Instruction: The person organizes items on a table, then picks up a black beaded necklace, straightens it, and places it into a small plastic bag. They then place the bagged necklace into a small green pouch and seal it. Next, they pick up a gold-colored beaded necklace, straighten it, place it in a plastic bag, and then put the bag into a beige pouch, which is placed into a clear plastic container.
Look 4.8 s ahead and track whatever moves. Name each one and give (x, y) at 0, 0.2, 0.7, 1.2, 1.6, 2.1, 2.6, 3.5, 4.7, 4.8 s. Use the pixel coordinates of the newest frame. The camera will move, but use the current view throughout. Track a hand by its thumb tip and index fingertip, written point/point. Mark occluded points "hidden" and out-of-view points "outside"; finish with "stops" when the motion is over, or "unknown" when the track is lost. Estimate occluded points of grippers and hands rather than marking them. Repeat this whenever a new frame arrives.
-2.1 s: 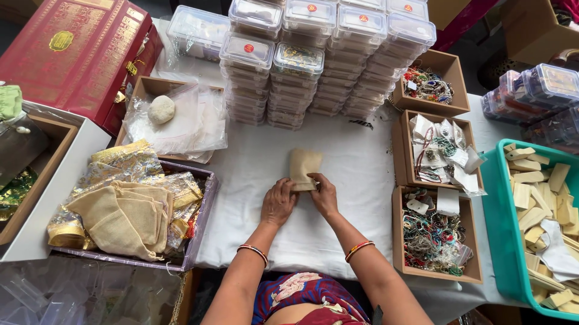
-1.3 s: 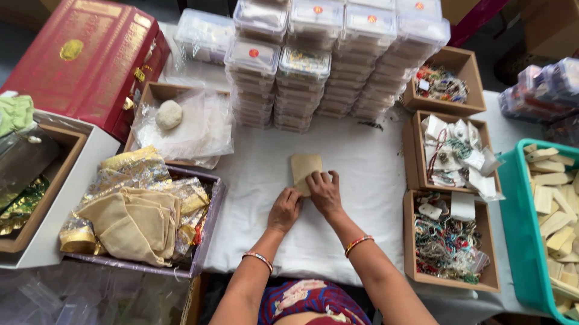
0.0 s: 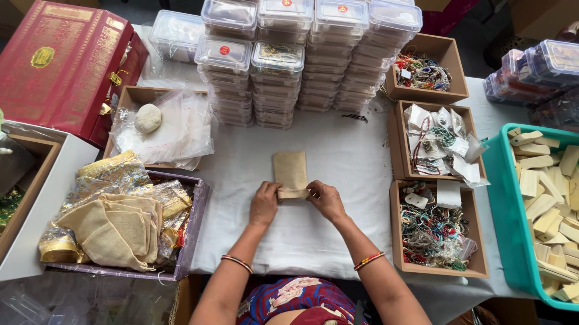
beige cloth drawstring pouch: (290, 174) (292, 175) (294, 170) (293, 169) (299, 160) (302, 149) (300, 190) (302, 194) (312, 176) (314, 176)
left hand: (275, 192)/(279, 185) (273, 190)/(275, 188) (290, 185)/(289, 180) (292, 200)/(294, 182) (290, 162)/(294, 153) (295, 166)/(300, 158) (294, 189)/(299, 178) (302, 190)/(297, 182) (305, 185)/(306, 180) (309, 193)/(311, 187)
right hand: (308, 196)/(309, 187) (317, 194)/(315, 190) (303, 189)/(300, 186) (302, 192)/(296, 186) (308, 163)/(305, 157) (314, 167)/(307, 163) (309, 186)/(305, 178) (305, 187)/(310, 181) (321, 174)/(311, 176) (319, 178)/(315, 176)

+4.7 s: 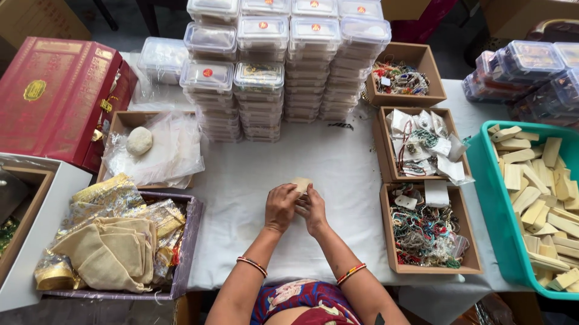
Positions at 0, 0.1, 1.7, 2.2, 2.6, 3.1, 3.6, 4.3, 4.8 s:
beige cloth drawstring pouch: (301, 188) (303, 187) (294, 205) (293, 207) (291, 205) (296, 198) (301, 186) (293, 203) (289, 185)
clear plastic hinged container: hidden hidden hidden hidden hidden (264, 191) (271, 188) (276, 197) (280, 187)
right hand: (310, 185)/(301, 187) (309, 189)/(305, 187) (300, 206)/(296, 201) (298, 208)/(295, 202) (297, 206)/(294, 201) (302, 200)/(299, 193) (307, 190)/(307, 179) (300, 200)/(295, 194) (294, 190)/(297, 184)

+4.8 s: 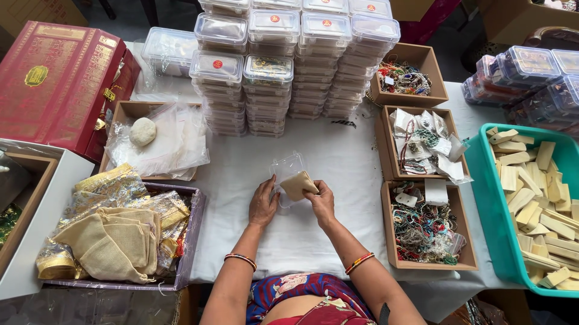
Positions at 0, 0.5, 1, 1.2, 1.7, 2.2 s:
left hand: (279, 194)/(275, 175) (275, 193)/(279, 178) (277, 191)/(279, 188) (279, 193)/(278, 187) (295, 209)/(289, 205) (292, 210)/(289, 204)
right hand: (304, 191)/(307, 185) (300, 193)/(305, 181) (301, 191)/(305, 187) (299, 192)/(307, 183) (307, 205)/(303, 199) (302, 206)/(305, 205)

